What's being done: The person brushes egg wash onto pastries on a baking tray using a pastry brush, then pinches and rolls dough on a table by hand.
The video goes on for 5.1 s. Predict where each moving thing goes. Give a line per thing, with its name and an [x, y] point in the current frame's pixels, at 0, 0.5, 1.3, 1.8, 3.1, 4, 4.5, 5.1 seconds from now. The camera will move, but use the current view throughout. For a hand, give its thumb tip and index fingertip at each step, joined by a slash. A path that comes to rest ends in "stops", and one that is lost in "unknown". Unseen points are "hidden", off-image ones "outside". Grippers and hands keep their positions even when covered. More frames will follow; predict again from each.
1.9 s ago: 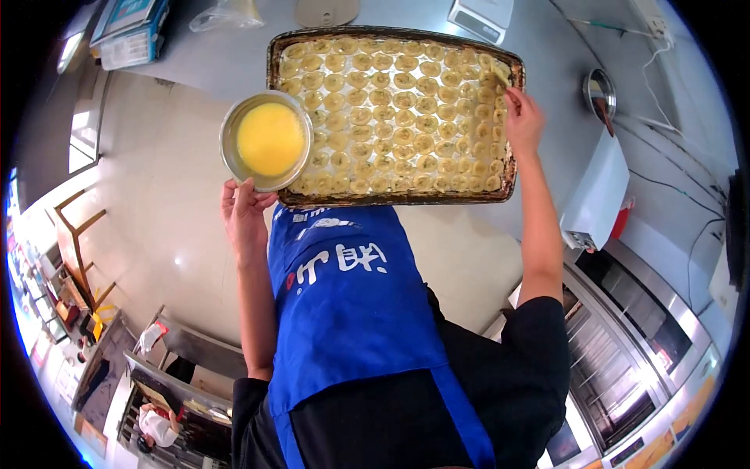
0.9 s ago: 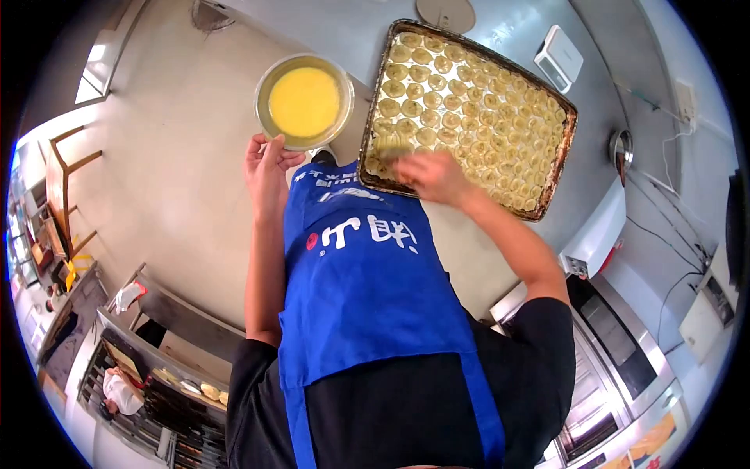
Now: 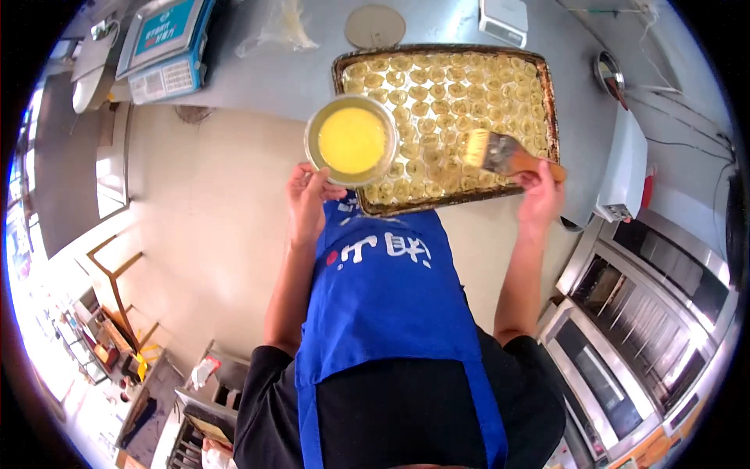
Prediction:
metal bowl of egg wash: [352, 141] [469, 154] [619, 139] [603, 133] hidden hidden [502, 333] hidden
wooden-handled pastry brush: [511, 157] [469, 174] [605, 151] [596, 139] hidden hidden hidden hidden
left hand: [323, 170]/[320, 169] [399, 163]/[392, 164] [579, 139]/[574, 137] [577, 133]/[571, 132] [361, 365]/[352, 365] [356, 372]/[361, 370] [315, 382]/[319, 377] [330, 393]/[331, 393]
right hand: [548, 163]/[541, 157] [499, 172]/[491, 175] [589, 217]/[581, 216] [589, 217]/[580, 220] [372, 295]/[384, 286] [334, 312]/[333, 304] [382, 347]/[382, 335] [375, 321]/[381, 319]

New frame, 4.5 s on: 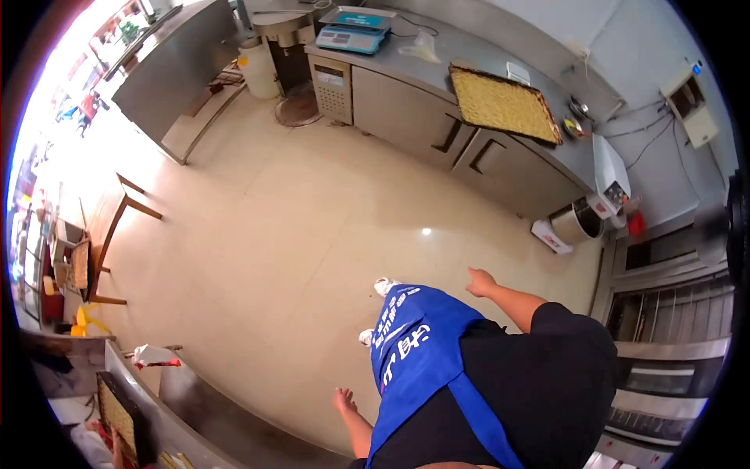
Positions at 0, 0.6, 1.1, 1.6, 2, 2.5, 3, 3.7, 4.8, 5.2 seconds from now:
left hand: [336, 385]/[340, 386] [361, 395]/[360, 401] [486, 368]/[495, 363] [517, 384]/[519, 377] [503, 435]/[505, 430] [501, 460]/[505, 452] outside outside outside outside
right hand: [469, 284]/[470, 268] [456, 269]/[461, 270] [382, 275]/[385, 275] [426, 355]/[426, 351] [437, 367]/[432, 363] outside outside outside outside outside

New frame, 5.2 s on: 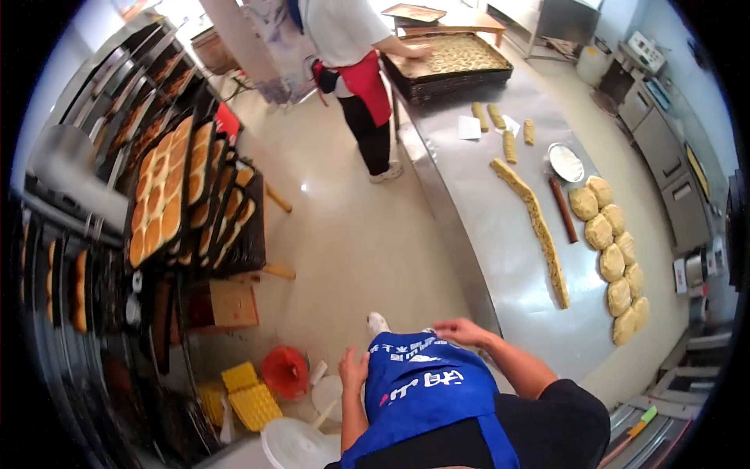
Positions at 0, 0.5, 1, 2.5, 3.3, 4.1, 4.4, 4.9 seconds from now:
left hand: [367, 352]/[354, 344] [343, 265]/[338, 258] [440, 182]/[439, 176] [538, 247]/[540, 249] [541, 232]/[542, 230] [501, 172]/[511, 154] [501, 179]/[511, 168] [508, 189]/[521, 179]
right hand: [438, 334]/[434, 327] [444, 316]/[447, 315] [523, 246]/[523, 245] [515, 328]/[512, 334] [532, 288]/[532, 287] [524, 178]/[522, 177] [523, 181]/[522, 181] [519, 198]/[526, 188]

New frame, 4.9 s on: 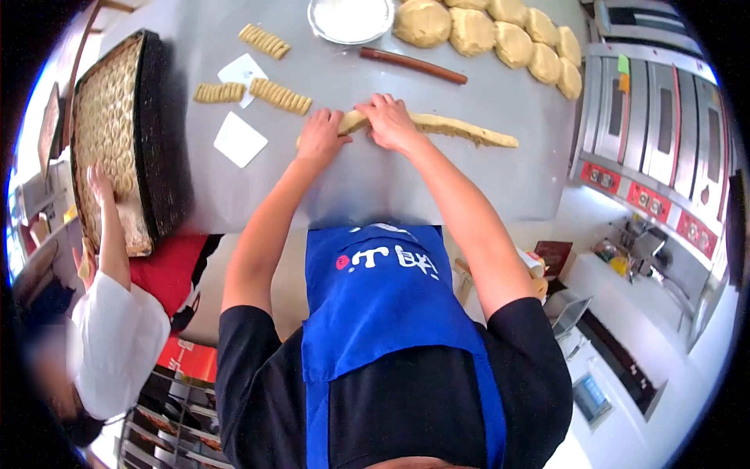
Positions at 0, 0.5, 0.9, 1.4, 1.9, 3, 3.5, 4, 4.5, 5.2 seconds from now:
long filled dough roll: [404, 121] [407, 137] [407, 136] [407, 146] [410, 147] [415, 148] [410, 147] [409, 145] [414, 147] [420, 148]
left hand: [350, 141]/[342, 110] [348, 174]/[339, 148] [410, 161]/[410, 123] [466, 171]/[466, 134] [476, 191]/[482, 162] [483, 190]/[484, 167] [485, 177]/[486, 152] [490, 165]/[493, 148] [501, 177]/[504, 166] [515, 181]/[516, 174]
right hand: [372, 134]/[360, 111] [389, 164]/[375, 139] [424, 148]/[416, 125] [464, 163]/[460, 141] [499, 173]/[502, 157] [494, 196]/[505, 173] [496, 182]/[507, 162] [508, 171]/[515, 154] [514, 175]/[521, 164] [517, 182]/[520, 175]

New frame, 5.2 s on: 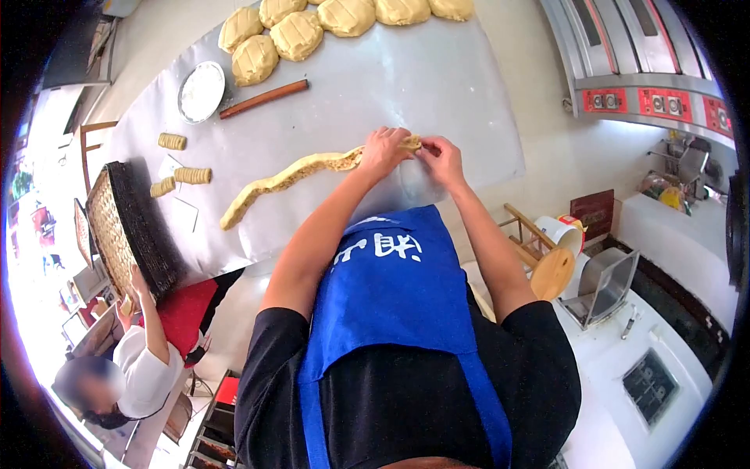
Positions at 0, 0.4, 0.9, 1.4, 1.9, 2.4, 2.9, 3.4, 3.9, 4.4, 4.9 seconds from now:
left hand: [410, 152]/[408, 142] [414, 150]/[411, 142] [402, 157]/[401, 149] [397, 153]/[396, 145] [392, 142]/[392, 138] [393, 144]/[394, 140] [409, 148]/[409, 134] [409, 150]/[407, 137] [391, 153]/[388, 150] [378, 164]/[374, 154] [379, 156]/[378, 148]
right hand: [418, 150]/[420, 140] [418, 146]/[421, 136] [412, 157]/[412, 147] [416, 160]/[419, 141] [418, 149]/[425, 132] [418, 152]/[421, 142] [418, 155]/[426, 134] [412, 153]/[411, 134] [409, 153]/[409, 140] [396, 164]/[395, 150] [383, 159]/[386, 150]

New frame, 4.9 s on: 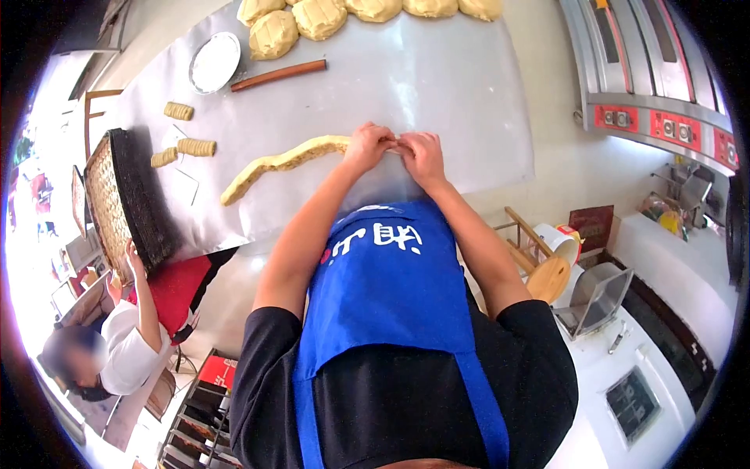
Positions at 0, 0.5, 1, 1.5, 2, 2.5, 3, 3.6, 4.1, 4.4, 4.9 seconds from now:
left hand: [393, 145]/[392, 137] [389, 154]/[396, 131] [393, 152]/[393, 146] [389, 150]/[396, 130] [391, 148]/[396, 139] [396, 154]/[400, 137] [383, 160]/[374, 123] [374, 147]/[374, 137] [370, 146]/[372, 136] [377, 150]/[378, 139] [379, 146]/[378, 139]
right hand: [398, 147]/[402, 139] [403, 142]/[404, 141] [401, 151]/[403, 147] [399, 149]/[399, 146] [401, 152]/[401, 149] [406, 148]/[405, 141] [400, 156]/[403, 141] [384, 153]/[384, 138] [380, 138]/[382, 136] [388, 138]/[388, 137] [386, 152]/[385, 145]

